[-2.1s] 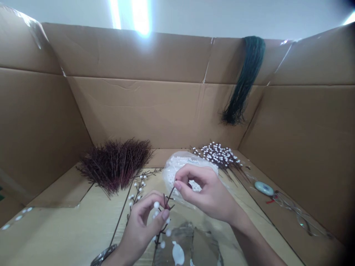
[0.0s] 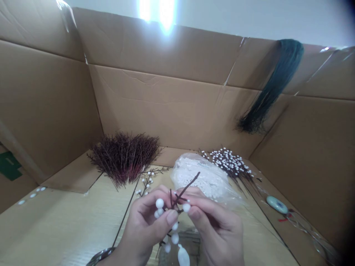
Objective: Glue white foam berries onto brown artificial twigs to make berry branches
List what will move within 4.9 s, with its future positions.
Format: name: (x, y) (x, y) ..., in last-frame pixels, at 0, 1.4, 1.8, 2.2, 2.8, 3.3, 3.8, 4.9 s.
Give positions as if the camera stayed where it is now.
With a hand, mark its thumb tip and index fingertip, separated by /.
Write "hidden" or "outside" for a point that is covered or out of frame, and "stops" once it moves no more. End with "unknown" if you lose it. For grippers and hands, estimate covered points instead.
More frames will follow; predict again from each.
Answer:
brown twig with white berries: (170, 220) (163, 209) (172, 208) (174, 206) (175, 207) (175, 208) (175, 207) (173, 218)
white foam berry: (186, 208) (183, 189) (188, 198) hidden hidden hidden hidden hidden
white foam berry: hidden hidden (206, 201) (194, 205) (190, 204) (190, 205) (188, 205) (186, 192)
left hand: (176, 212)/(172, 214) (178, 192)/(171, 200) (181, 203)/(173, 210) (179, 206)/(174, 212) (179, 207)/(176, 213) (181, 207)/(178, 214) (181, 207)/(176, 215) (180, 193)/(180, 197)
right hand: (188, 208)/(182, 200) (190, 186)/(187, 188) (206, 203)/(202, 200) (193, 206)/(193, 203) (189, 207)/(188, 204) (188, 209)/(187, 204) (186, 208)/(185, 203) (195, 199)/(189, 190)

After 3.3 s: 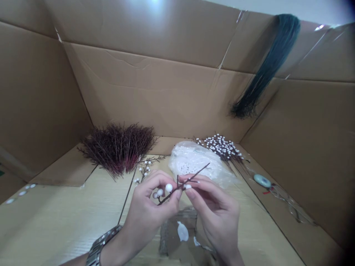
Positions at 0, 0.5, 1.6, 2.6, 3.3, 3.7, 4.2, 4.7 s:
brown twig with white berries: (174, 191) (174, 190) (172, 200) (168, 192) (174, 190) (168, 197) (165, 196) (164, 192)
white foam berry: (188, 187) (187, 187) (183, 176) hidden hidden hidden hidden hidden
left hand: (180, 190)/(177, 196) (180, 190)/(176, 197) (178, 177)/(178, 181) (174, 171)/(171, 179) (184, 187)/(179, 194) (181, 179)/(174, 187) (179, 177)/(169, 186) (177, 174)/(167, 182)
right hand: (187, 190)/(186, 186) (185, 190)/(184, 185) (193, 181)/(187, 174) (198, 176)/(194, 181) (191, 173)/(192, 167) (190, 171)/(191, 167) (191, 172)/(191, 168) (210, 171)/(212, 178)

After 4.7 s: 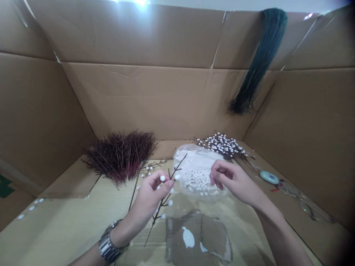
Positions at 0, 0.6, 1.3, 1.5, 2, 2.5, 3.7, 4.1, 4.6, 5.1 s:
brown twig with white berries: (163, 198) (160, 204) (168, 207) (171, 208) (170, 200) (162, 193) (160, 197) (161, 198) (161, 196) (167, 205)
white foam berry: hidden (187, 173) (192, 174) (190, 171) (177, 175) (176, 174) (171, 186) (172, 187) (170, 183) (183, 186)
left hand: (174, 179)/(166, 188) (167, 191)/(156, 203) (175, 198)/(164, 206) (174, 197)/(171, 201) (171, 187)/(171, 189) (165, 182)/(163, 187) (162, 188)/(163, 192) (164, 189)/(165, 193) (163, 187)/(163, 191) (173, 186)/(173, 189)
right hand: (210, 173)/(212, 180) (188, 176)/(185, 174) (191, 176)/(186, 172) (190, 172)/(185, 169) (177, 176)/(173, 172) (178, 177)/(173, 174) (173, 190)/(165, 184) (174, 190)/(165, 186) (172, 188)/(164, 179) (199, 177)/(197, 179)

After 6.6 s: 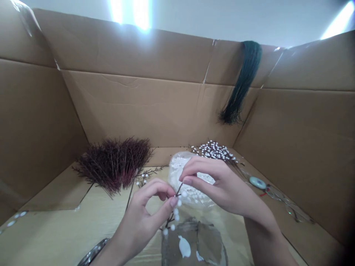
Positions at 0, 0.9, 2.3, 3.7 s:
brown twig with white berries: (172, 208) (177, 202) (165, 204) (162, 204)
white foam berry: hidden hidden (170, 180) (162, 180)
left hand: (175, 197)/(175, 202) (174, 199)/(171, 197) (165, 189)/(164, 195) (161, 185)/(160, 192)
right hand: (182, 181)/(181, 186) (180, 183)/(175, 188) (169, 181)/(166, 177) (163, 178)/(158, 176)

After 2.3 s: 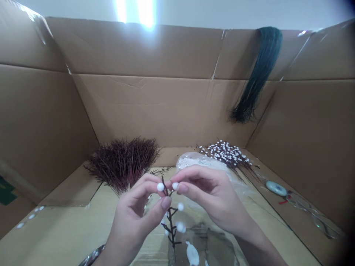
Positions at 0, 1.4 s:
white foam berry: (175, 186) (166, 186)
right hand: (174, 188)/(170, 183) (167, 184)/(161, 182)

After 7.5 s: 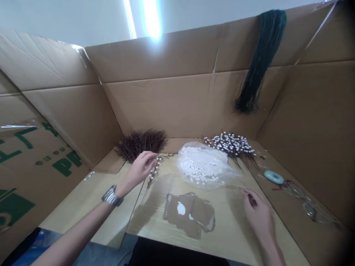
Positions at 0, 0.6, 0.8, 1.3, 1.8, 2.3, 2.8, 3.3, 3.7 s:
bare brown twig: hidden hidden hidden hidden (148, 150) (175, 169) (180, 171) (173, 169) (175, 169)
small cardboard scrap: (203, 213) (203, 213) (203, 213) (203, 213) (203, 213) (205, 214) (219, 205) (199, 234) (208, 222)
left hand: (155, 164)/(158, 159) (150, 162)/(149, 159) (149, 161)/(148, 165) (146, 157)/(144, 160) (143, 159)/(145, 162) (167, 193)/(168, 199) (169, 194)/(172, 201) (166, 193)/(170, 198) (166, 194)/(169, 200)

